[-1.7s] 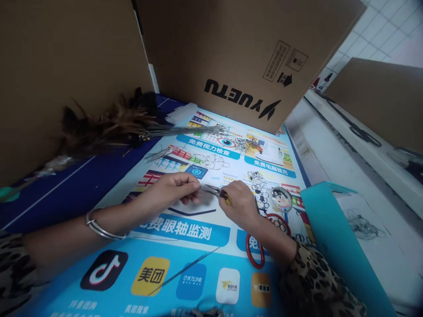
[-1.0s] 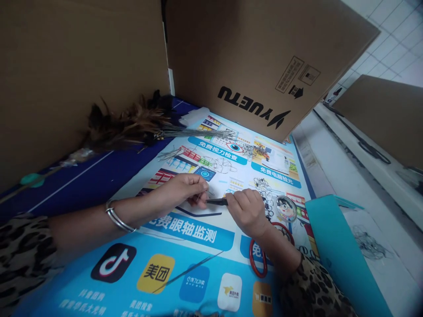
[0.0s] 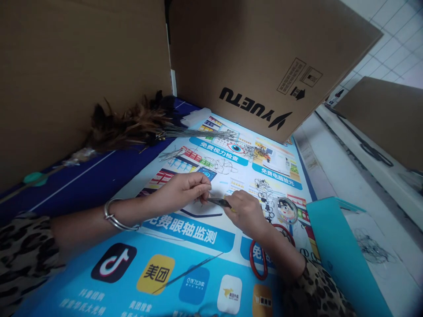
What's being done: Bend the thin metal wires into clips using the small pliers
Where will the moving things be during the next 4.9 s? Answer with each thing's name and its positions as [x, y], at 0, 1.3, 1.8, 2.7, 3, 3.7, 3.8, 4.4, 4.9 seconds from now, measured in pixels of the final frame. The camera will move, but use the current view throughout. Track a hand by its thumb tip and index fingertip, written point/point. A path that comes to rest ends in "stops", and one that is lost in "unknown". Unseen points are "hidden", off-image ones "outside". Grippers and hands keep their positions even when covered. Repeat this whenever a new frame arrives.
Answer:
small yellow-handled pliers: [226, 203] [233, 194] [228, 195] [227, 195] [228, 197] [229, 201] [229, 201] [225, 201] [235, 192]
thin metal wire clip: [209, 196] [218, 184] [213, 190] [213, 189] [215, 187] [216, 189] [216, 189] [212, 183] [215, 176]
left hand: [211, 187]/[209, 194] [223, 178]/[217, 184] [222, 180]/[217, 184] [220, 177]/[218, 182] [219, 177]/[217, 183] [218, 181]/[218, 185] [218, 181]/[218, 186] [215, 176]/[214, 181] [216, 174]/[212, 179]
right hand: [224, 204]/[225, 205] [234, 196]/[233, 195] [233, 195]/[231, 191] [233, 195]/[232, 194] [227, 198]/[230, 200] [224, 202]/[227, 207] [223, 203]/[227, 207] [220, 204]/[225, 204] [228, 193]/[231, 200]

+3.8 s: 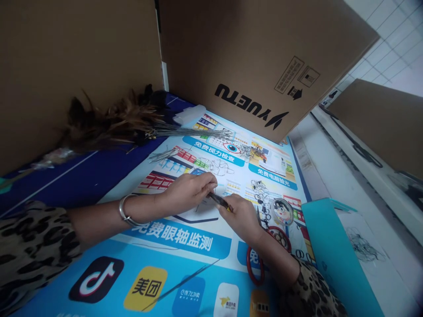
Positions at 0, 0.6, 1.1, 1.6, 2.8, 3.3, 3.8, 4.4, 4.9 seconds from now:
small yellow-handled pliers: [225, 204] [221, 204] [231, 195] [225, 200] [226, 202] [221, 204] [224, 203] stops
thin metal wire clip: [211, 192] [208, 186] [211, 179] [214, 194] [206, 167] hidden hidden hidden hidden
left hand: [214, 184]/[214, 189] [210, 178]/[209, 184] [212, 177]/[208, 182] [216, 197]/[213, 201] [203, 167]/[203, 169] [197, 165]/[197, 162] [195, 166]/[196, 163] [197, 167]/[192, 169] [197, 166]/[195, 163]
right hand: [219, 206]/[223, 211] [216, 207]/[221, 207] [224, 196]/[227, 204] [216, 203]/[218, 204] stops

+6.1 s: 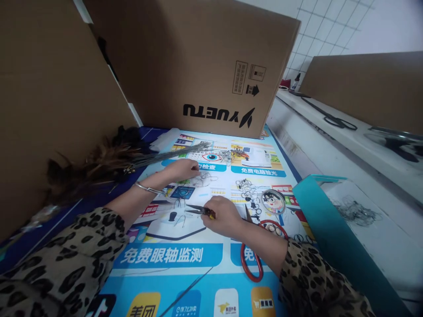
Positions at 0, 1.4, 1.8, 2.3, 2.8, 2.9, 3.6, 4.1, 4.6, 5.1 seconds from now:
small yellow-handled pliers: [205, 211] [207, 210] [220, 194] [217, 195] [219, 195] [220, 195] [215, 200] [207, 201] stops
tangled thin bent wires: [202, 175] [190, 182] [199, 196] [198, 202] [198, 202] [198, 202] [184, 208] [189, 213] [191, 212] [195, 209]
left hand: [199, 173]/[197, 174] [184, 175]/[179, 182] [187, 188]/[183, 195] [188, 196]/[185, 205] [188, 204]/[187, 202] [189, 205]/[186, 205] [178, 203]/[173, 213] [180, 207]/[175, 218] [182, 207]/[178, 220] [186, 207]/[186, 212]
right hand: [203, 216]/[206, 216] [207, 214]/[207, 213] [213, 197]/[213, 200] [209, 202]/[213, 205] [211, 201]/[214, 203] [211, 201]/[215, 202] [215, 203]/[217, 199] [211, 198]/[213, 207] [207, 207]/[211, 214] [211, 201]/[214, 210]

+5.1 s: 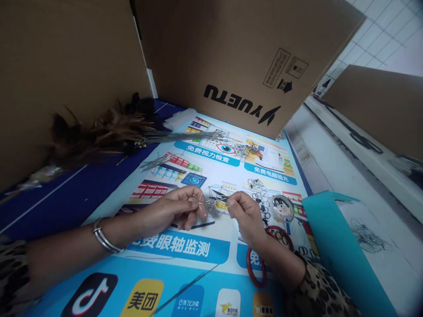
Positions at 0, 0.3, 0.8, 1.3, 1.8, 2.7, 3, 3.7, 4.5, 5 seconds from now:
left hand: [203, 201]/[201, 205] [200, 202]/[200, 201] [202, 206]/[199, 208] [203, 205]/[195, 213] [201, 201]/[194, 210] [200, 198]/[194, 205] [201, 198]/[194, 206] [202, 200]/[194, 208] [202, 205]/[195, 212] [202, 205]/[196, 212]
right hand: [229, 200]/[229, 208] [230, 198]/[230, 207] [229, 197]/[229, 207] [225, 200]/[226, 209] [225, 200]/[219, 208] [225, 207]/[224, 198] [226, 206]/[225, 198] [230, 199]/[221, 201] [231, 199]/[224, 197] [232, 198]/[227, 194]

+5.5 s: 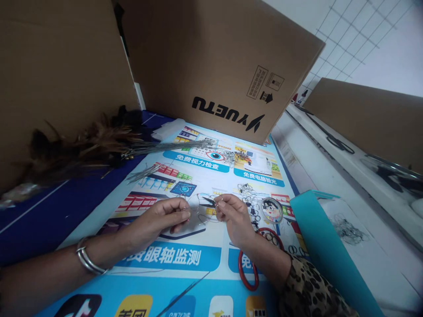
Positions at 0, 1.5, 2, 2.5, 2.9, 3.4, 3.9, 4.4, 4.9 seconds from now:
tangled thin bent wires: [204, 210] [201, 219] [202, 219] [202, 218] [204, 216] [204, 215] [202, 216] [201, 216] [198, 218]
left hand: [191, 212]/[184, 220] [194, 221]/[186, 227] [194, 221]/[188, 227] [195, 217]/[190, 219] [194, 213]/[197, 211] [191, 208]/[195, 208] [194, 213]/[193, 216] [193, 211]/[194, 210] [192, 208]/[190, 209]
right hand: [220, 202]/[216, 201] [215, 208]/[213, 201] [214, 208]/[215, 201] [215, 206]/[216, 200] [215, 206]/[217, 200] [214, 207]/[216, 200] [212, 208]/[214, 203] [210, 210]/[212, 204] [206, 214]/[205, 209]

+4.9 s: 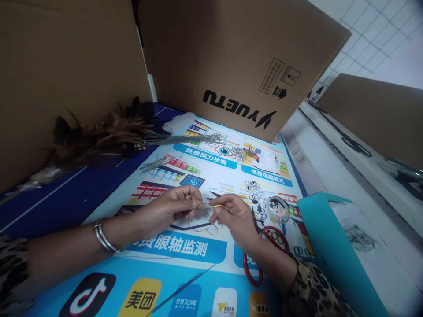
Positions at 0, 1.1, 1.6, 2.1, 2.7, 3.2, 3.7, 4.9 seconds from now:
left hand: [201, 202]/[199, 202] [202, 218]/[208, 221] [199, 223]/[207, 221] [207, 218]/[196, 220] [202, 205]/[200, 200] [198, 195]/[193, 201] [198, 195]/[195, 202] [197, 208]/[207, 200]
right hand: [215, 209]/[214, 204] [222, 202]/[222, 198] [222, 201]/[223, 197] [220, 204]/[221, 200] [222, 202]/[222, 198] [223, 201]/[223, 198] [223, 200]/[224, 197] [220, 202]/[220, 200]

